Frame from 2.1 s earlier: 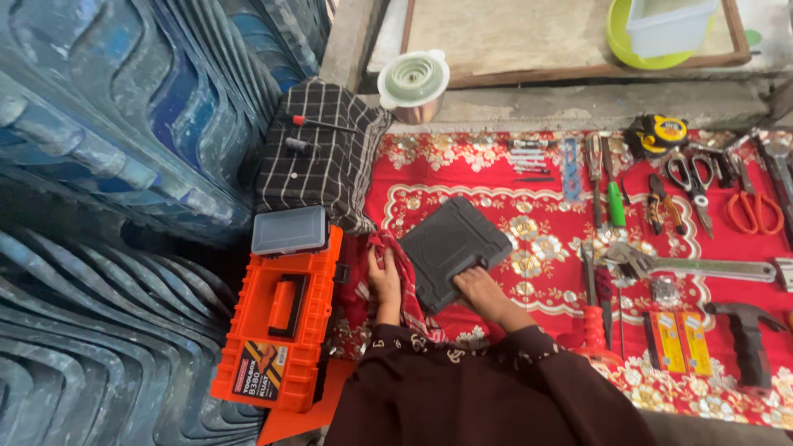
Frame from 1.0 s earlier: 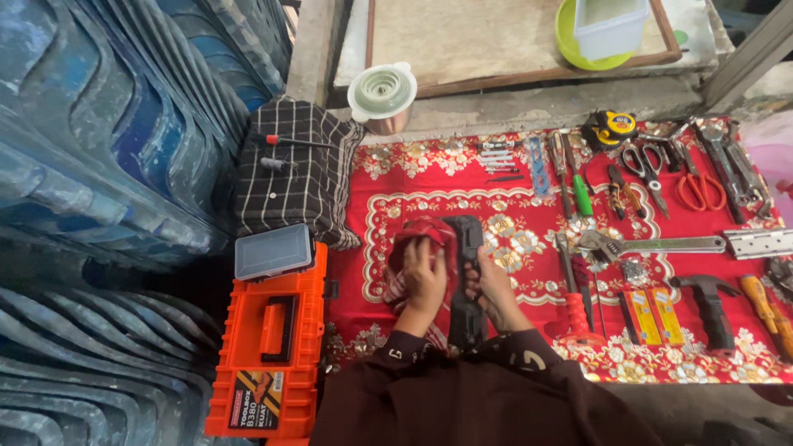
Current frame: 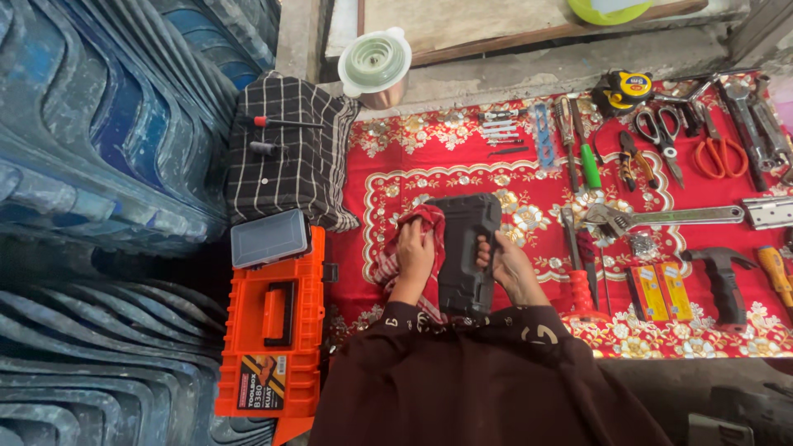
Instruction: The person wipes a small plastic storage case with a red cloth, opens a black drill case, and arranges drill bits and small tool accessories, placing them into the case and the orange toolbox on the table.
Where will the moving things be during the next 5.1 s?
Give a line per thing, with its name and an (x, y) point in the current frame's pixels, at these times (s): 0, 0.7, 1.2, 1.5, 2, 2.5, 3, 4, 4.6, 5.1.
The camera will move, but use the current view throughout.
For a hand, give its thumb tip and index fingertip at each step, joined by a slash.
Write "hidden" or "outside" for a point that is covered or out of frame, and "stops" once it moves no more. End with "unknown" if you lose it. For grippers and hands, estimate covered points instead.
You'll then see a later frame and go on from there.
black plastic drill case: (465, 251) (445, 228) (437, 229) (443, 225) (447, 228) (446, 227) (442, 226) (453, 226) (434, 226) (420, 214)
red patterned wiping cloth: (419, 245) (409, 270) (392, 290) (399, 285) stops
left hand: (431, 230)/(420, 216) (410, 260)/(403, 247) (394, 263)/(389, 261) (397, 231)/(388, 211) (403, 220)/(398, 207) (401, 217)/(396, 208) (400, 216)/(396, 208) (405, 211)/(400, 202) (383, 216)/(375, 210) (380, 235)/(371, 230)
right hand: (498, 231)/(482, 240) (447, 218)/(449, 229) (420, 224)/(422, 217) (428, 221)/(427, 207) (485, 238)/(485, 208) (485, 232)/(483, 209) (484, 230)/(487, 207) (492, 216)/(500, 201) (468, 245)/(485, 213) (458, 249)/(478, 204)

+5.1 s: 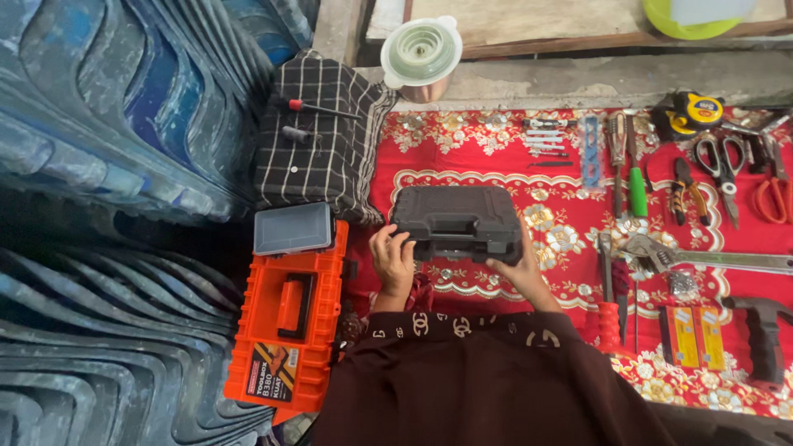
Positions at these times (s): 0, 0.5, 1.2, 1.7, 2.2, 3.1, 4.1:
black plastic drill case: (456, 223) (456, 228) (456, 207) (456, 195) (454, 195) (447, 199) (455, 194)
black strip of screwdriver bits: hidden hidden (434, 214) (434, 214) (434, 214) (434, 214) (415, 214)
left hand: (413, 241)/(405, 235) (411, 225)/(401, 219) (408, 166)/(404, 156) (409, 148)/(406, 120) (409, 157)/(403, 121) (408, 228)/(405, 213) (408, 300)/(402, 285)
right hand: (489, 264)/(516, 220) (486, 275)/(508, 237) (487, 272)/(506, 235) (490, 275)/(509, 239) (490, 278)/(507, 242) (472, 278)/(493, 244) (418, 223)/(420, 208)

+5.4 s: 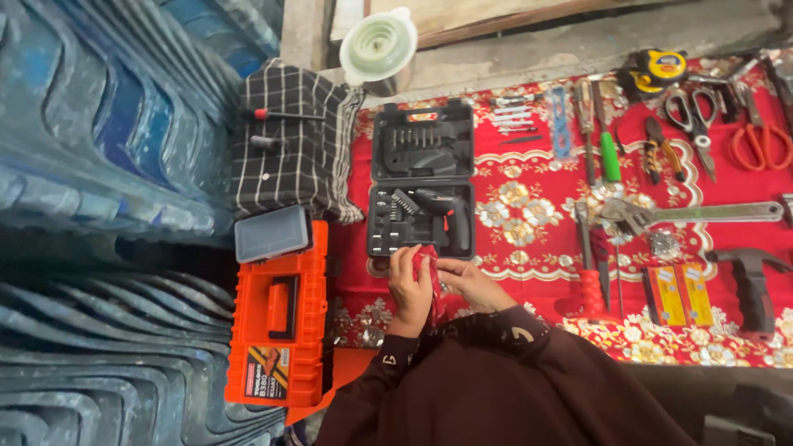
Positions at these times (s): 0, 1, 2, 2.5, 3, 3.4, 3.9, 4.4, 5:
red patterned wiping cloth: (425, 273) (428, 274) (388, 277) (377, 272) (373, 263) (386, 271) (397, 267) stops
black strip of screwdriver bits: (405, 201) (405, 201) (393, 200) (397, 212) (410, 224) (422, 235) (506, 179) (515, 163) (514, 163)
left hand: (425, 257)/(417, 246) (428, 260)/(423, 249) (385, 266)/(380, 257) (368, 255)/(362, 247) (359, 240)/(352, 231) (388, 249)/(381, 237) (394, 253)/(388, 242) stops
right hand: (439, 272)/(427, 263) (515, 166)/(508, 152) (387, 216)/(381, 203) (387, 223)/(383, 206) (385, 256)/(378, 252) (415, 234)/(408, 229) (500, 178)/(509, 165) (511, 163)/(519, 155) (514, 161)/(526, 152)

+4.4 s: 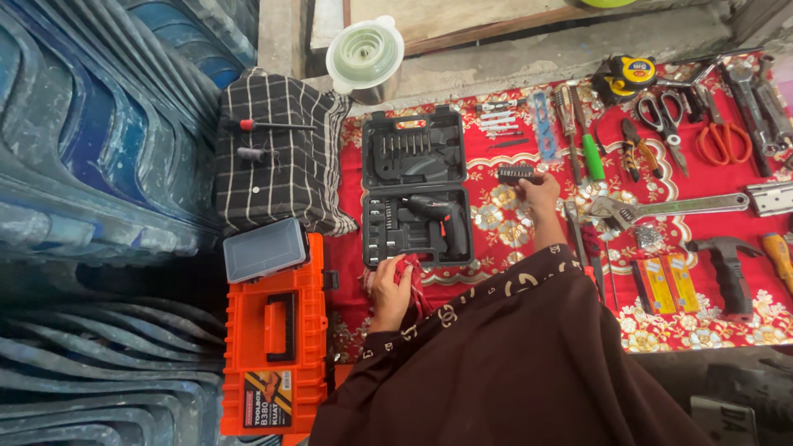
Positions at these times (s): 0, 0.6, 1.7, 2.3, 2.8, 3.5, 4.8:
right hand: (520, 175)/(528, 168) (522, 173)/(534, 165) (506, 170)/(551, 154) (504, 173)/(549, 153) (500, 167)/(550, 155) (505, 163)/(538, 153) (385, 223)/(400, 213)

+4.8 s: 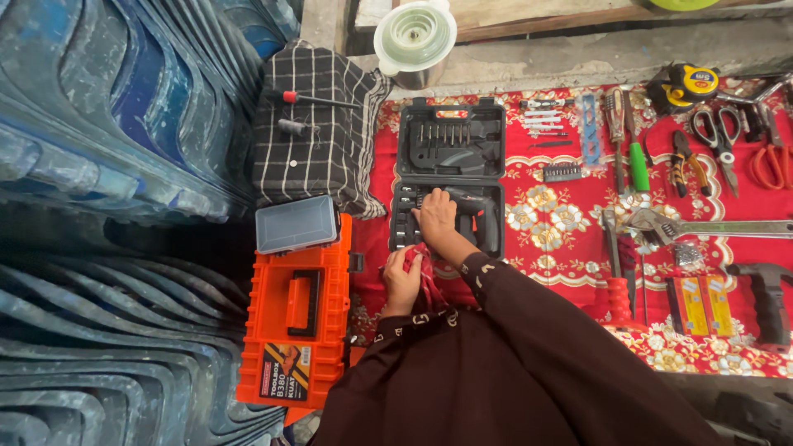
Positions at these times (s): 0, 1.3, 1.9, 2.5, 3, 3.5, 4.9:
red patterned wiping cloth: (420, 269) (410, 262) (420, 264) (436, 274) stops
black strip of screwdriver bits: (420, 206) (416, 242) (423, 242) (446, 231) (558, 197) (560, 187) (563, 182)
left hand: (419, 256)/(412, 247) (410, 245)/(402, 236) (413, 242)/(411, 235) (430, 250)/(429, 242) (438, 251)/(435, 242) (437, 254)/(436, 246) (433, 254)/(431, 248)
right hand: (412, 212)/(428, 204) (418, 249)/(414, 240) (429, 246)/(421, 236) (449, 237)/(445, 218) (556, 191)/(574, 181) (561, 181)/(579, 174) (540, 182)/(595, 166)

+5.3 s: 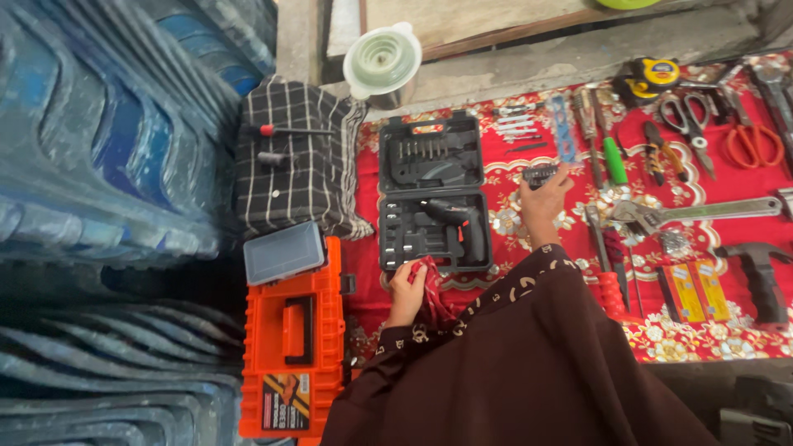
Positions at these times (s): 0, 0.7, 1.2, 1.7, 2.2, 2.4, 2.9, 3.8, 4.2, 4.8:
red patterned wiping cloth: (425, 285) (399, 284) (394, 282) (402, 285) (400, 287) (399, 289) (400, 288) (436, 283) (443, 282) (444, 280)
small chrome socket: (390, 206) (390, 206) (390, 206) (390, 206) (390, 205) (389, 204) (404, 208) (443, 259) (537, 218) (566, 204)
left hand: (422, 267)/(419, 260) (396, 268)/(390, 263) (389, 260)/(383, 254) (398, 269)/(392, 262) (397, 271)/(391, 266) (396, 270)/(390, 266) (395, 269)/(388, 263) (434, 258)/(431, 255) (444, 255)/(440, 254) (446, 257)/(441, 255)
right hand: (521, 181)/(566, 164) (434, 230)/(435, 217) (414, 237)/(410, 224) (404, 223)/(389, 211) (395, 218)/(380, 209) (397, 219)/(383, 210) (400, 211)/(396, 203) (446, 266)/(442, 264) (535, 220)/(539, 214) (562, 207)/(575, 194)

